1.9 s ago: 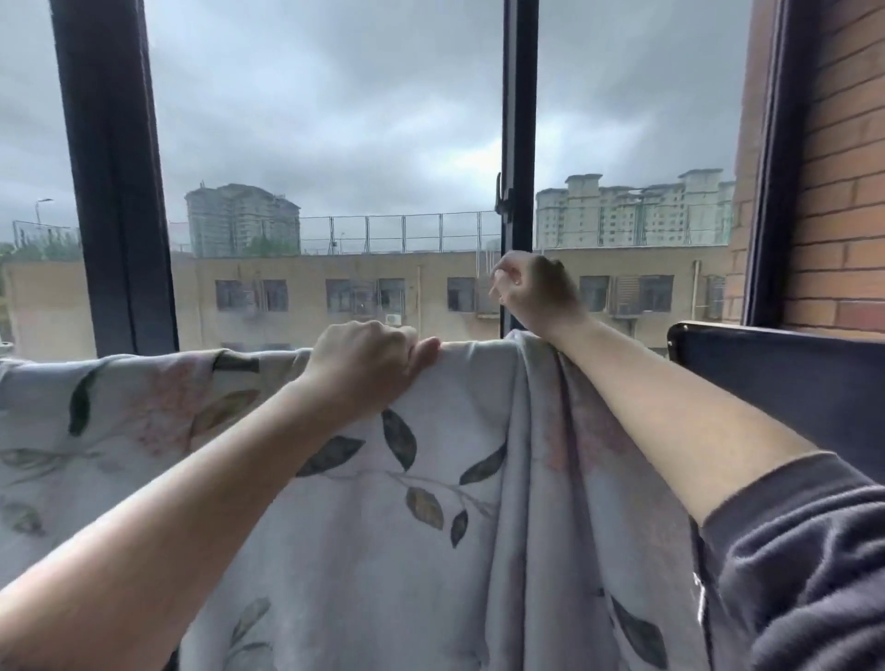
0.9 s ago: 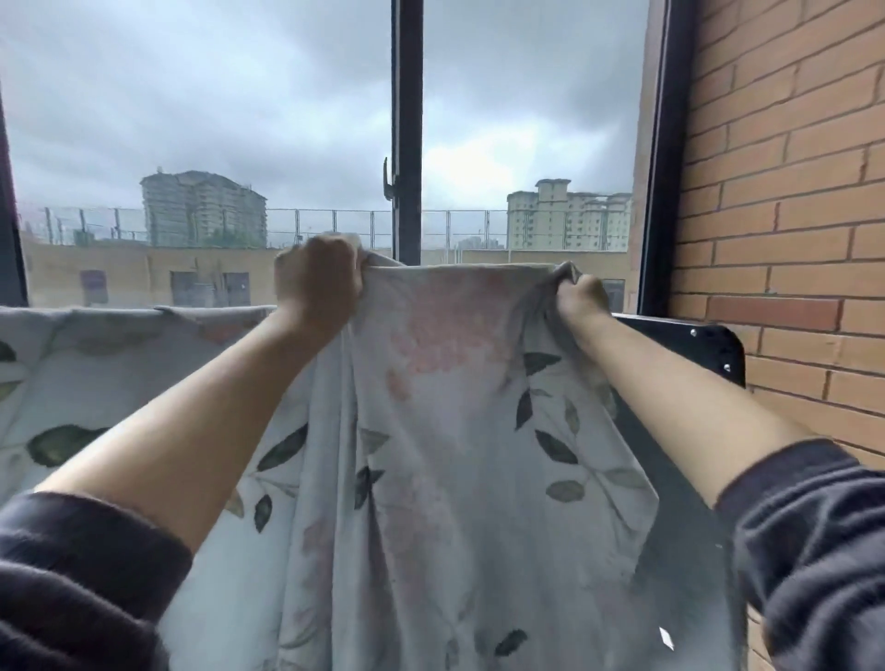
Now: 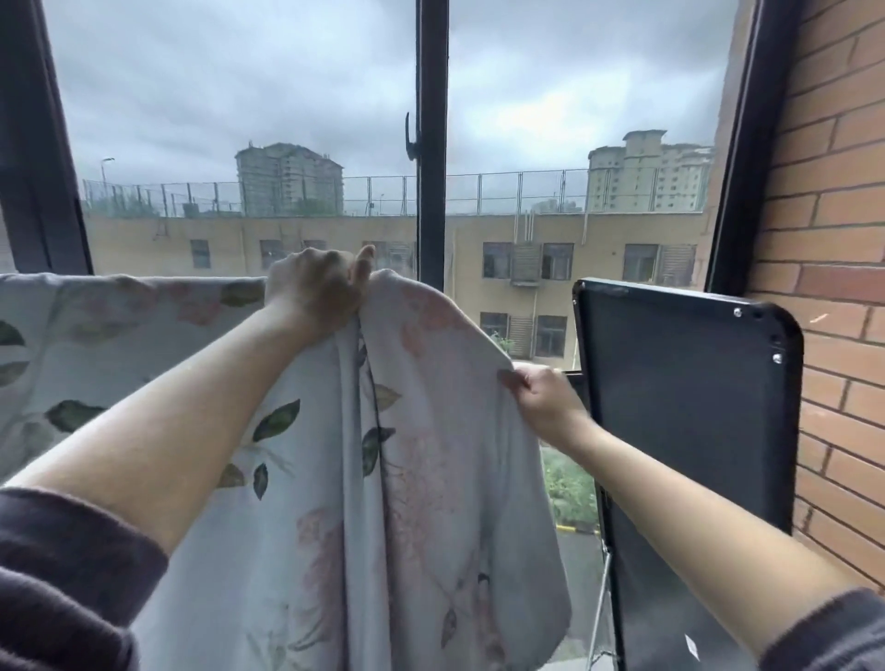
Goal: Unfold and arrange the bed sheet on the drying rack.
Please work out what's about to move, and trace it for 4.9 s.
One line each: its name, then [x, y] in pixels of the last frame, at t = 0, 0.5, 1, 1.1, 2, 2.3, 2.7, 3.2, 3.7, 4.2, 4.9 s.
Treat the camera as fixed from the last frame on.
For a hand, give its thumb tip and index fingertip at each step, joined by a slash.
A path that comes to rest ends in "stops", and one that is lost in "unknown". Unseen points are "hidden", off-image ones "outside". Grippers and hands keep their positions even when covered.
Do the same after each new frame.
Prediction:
floral bed sheet: [311, 477] [339, 483] [331, 482] [335, 484] [340, 461] [351, 469] [245, 491] stops
left hand: [369, 242]/[347, 270] [388, 257]/[362, 279] [385, 255]/[357, 282] [387, 258]/[361, 281] [374, 255]/[344, 276] [380, 272]/[354, 279] [394, 536]/[385, 475] outside outside outside outside
right hand: [495, 368]/[504, 398] [526, 374]/[542, 346] [605, 313]/[592, 310] [590, 336]/[579, 328] [633, 257]/[613, 258] [596, 376]/[582, 388] [532, 503]/[533, 489] outside outside outside outside

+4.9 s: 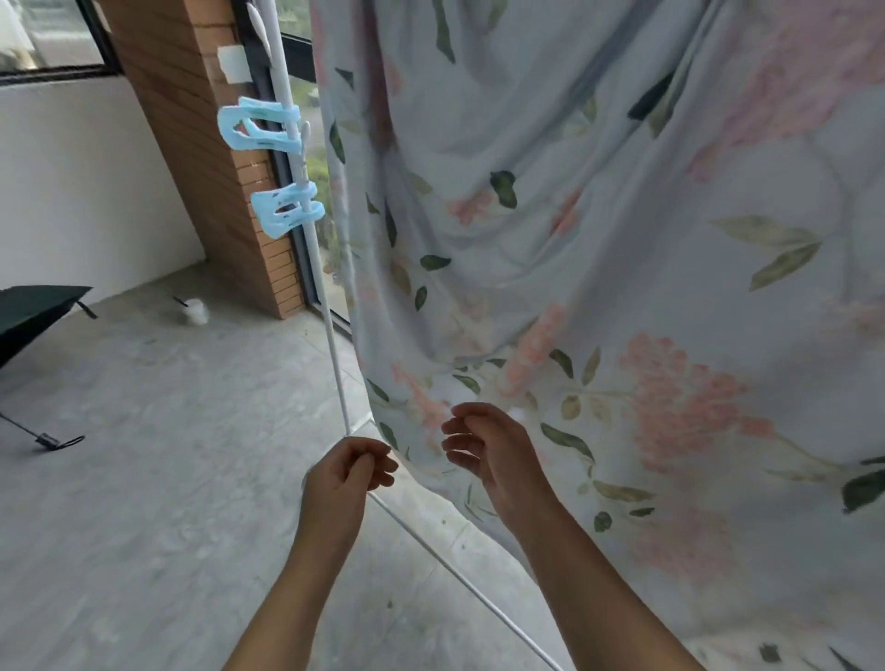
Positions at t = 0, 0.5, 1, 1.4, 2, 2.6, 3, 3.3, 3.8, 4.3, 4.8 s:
floral bed sheet: [622, 291] [622, 291] [622, 291] [414, 91] [270, 9] outside outside outside outside [323, 64] [260, 34]
left hand: [361, 458]/[387, 453] [253, 318]/[266, 315] [284, 202]/[291, 198] [322, 74]/[319, 52] outside outside outside outside outside outside outside
right hand: [466, 425]/[448, 418] [354, 307]/[337, 298] [342, 206]/[325, 195] [357, 131]/[338, 117] outside outside outside outside outside outside outside

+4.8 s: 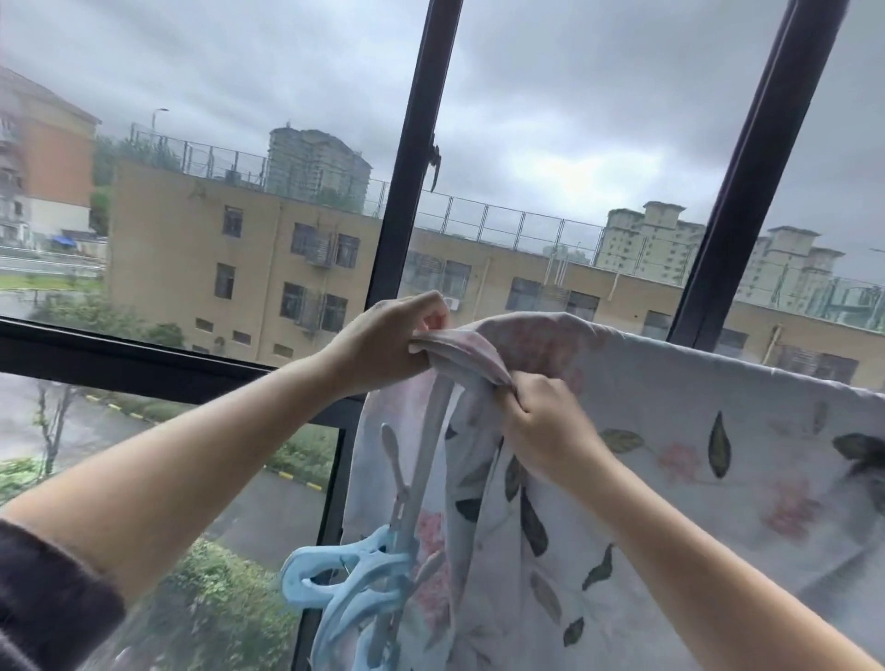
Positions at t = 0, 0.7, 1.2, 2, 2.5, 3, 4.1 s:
floral bed sheet: [608, 533] [598, 486] [576, 501] [573, 507] [533, 490] [468, 440] [498, 456]
left hand: [437, 351]/[440, 334] [383, 212]/[382, 226] [361, 339]/[343, 341] [426, 409]/[395, 396] [377, 388]/[379, 397] [276, 251]/[312, 242] [215, 195]/[225, 197]
right hand: [493, 376]/[509, 416] [583, 280]/[586, 310] [430, 298]/[409, 313] [396, 310]/[380, 324] [374, 280]/[351, 288] [327, 241]/[318, 245] [512, 284]/[541, 327]

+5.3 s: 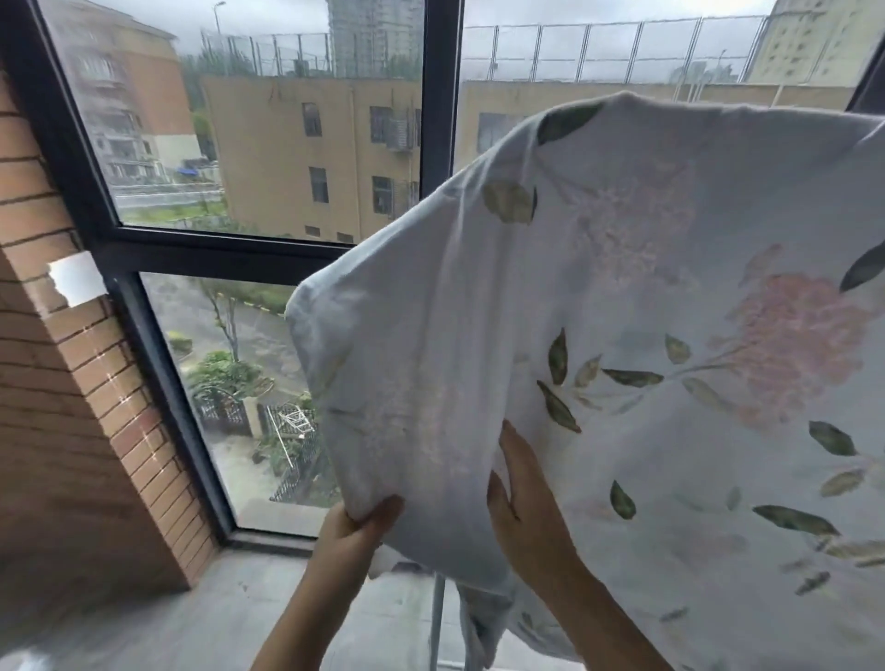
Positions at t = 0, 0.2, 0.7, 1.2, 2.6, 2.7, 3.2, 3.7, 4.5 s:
floral bed sheet: [622, 367] [587, 363] [573, 394] [573, 404] [656, 418] [659, 419] [652, 379] [679, 393] [603, 405]
left hand: [414, 501]/[410, 496] [342, 490]/[348, 500] [256, 499]/[268, 498] [176, 402]/[259, 400] [332, 264]/[324, 255] [325, 244]/[315, 240] [263, 197]/[233, 201] [296, 341]/[329, 277] [325, 172]/[316, 181]
right hand: [483, 461]/[488, 416] [472, 519]/[472, 480] [420, 546]/[421, 503] [245, 511]/[299, 449] [296, 396]/[335, 399] [329, 396]/[333, 405] [252, 311]/[322, 295] [316, 369]/[312, 346] [337, 299]/[339, 308]

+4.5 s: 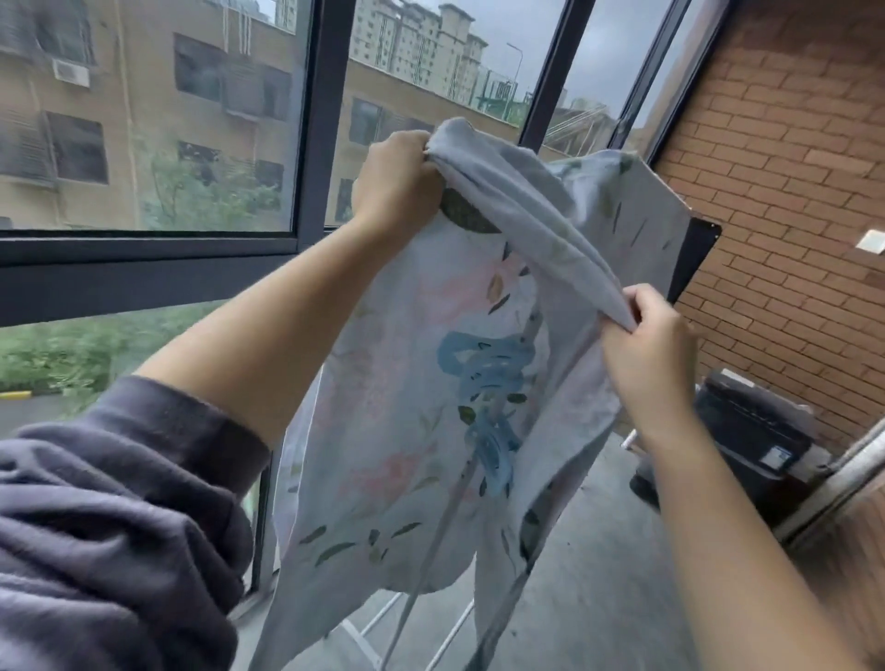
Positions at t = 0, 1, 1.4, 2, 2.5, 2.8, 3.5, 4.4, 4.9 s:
floral bed sheet: [498, 339] [525, 338] [521, 315] [521, 315] [521, 315] [521, 315] [521, 315] [521, 315] [605, 283]
left hand: [425, 170]/[430, 183] [387, 304]/[390, 309] [438, 371]/[440, 364] [578, 427]/[591, 426] [603, 399]/[622, 391] [607, 349]/[614, 345] [660, 343]/[667, 341] [676, 289]/[678, 291] [668, 286]/[668, 288]
right hand: [606, 306]/[607, 314] [419, 359]/[424, 343] [524, 381]/[518, 364] [675, 430]/[672, 428] [650, 396]/[653, 394] [653, 366]/[652, 359] [694, 368]/[691, 364] [665, 324]/[663, 322] [630, 320]/[631, 324]

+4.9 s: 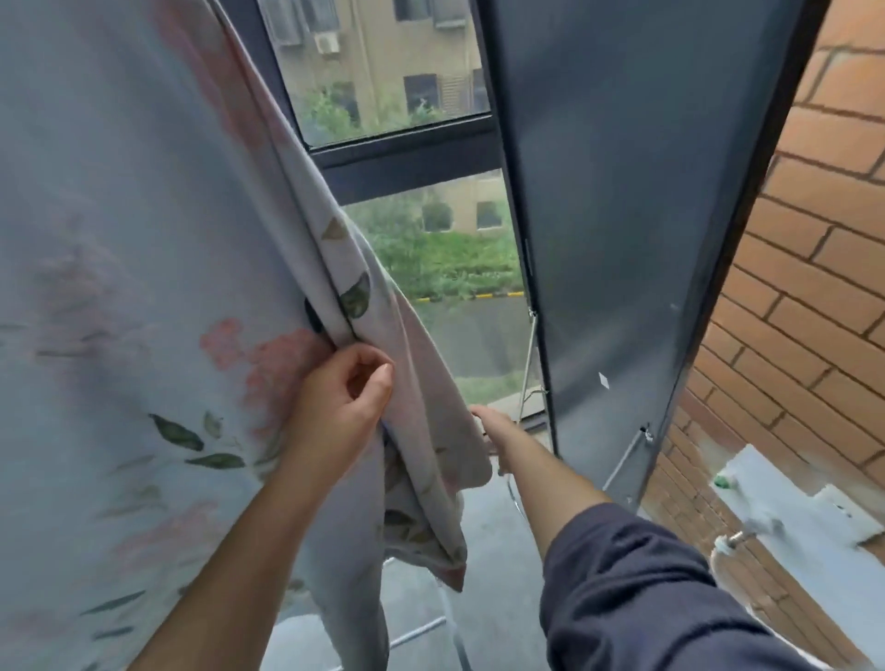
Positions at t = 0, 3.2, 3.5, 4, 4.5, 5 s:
floral bed sheet: [187, 339] [85, 380] [9, 358] outside outside outside
left hand: [389, 368]/[394, 376] outside outside outside outside outside
right hand: [467, 415]/[465, 430] [464, 346]/[471, 318] [222, 86]/[219, 89] outside outside/[235, 72] outside

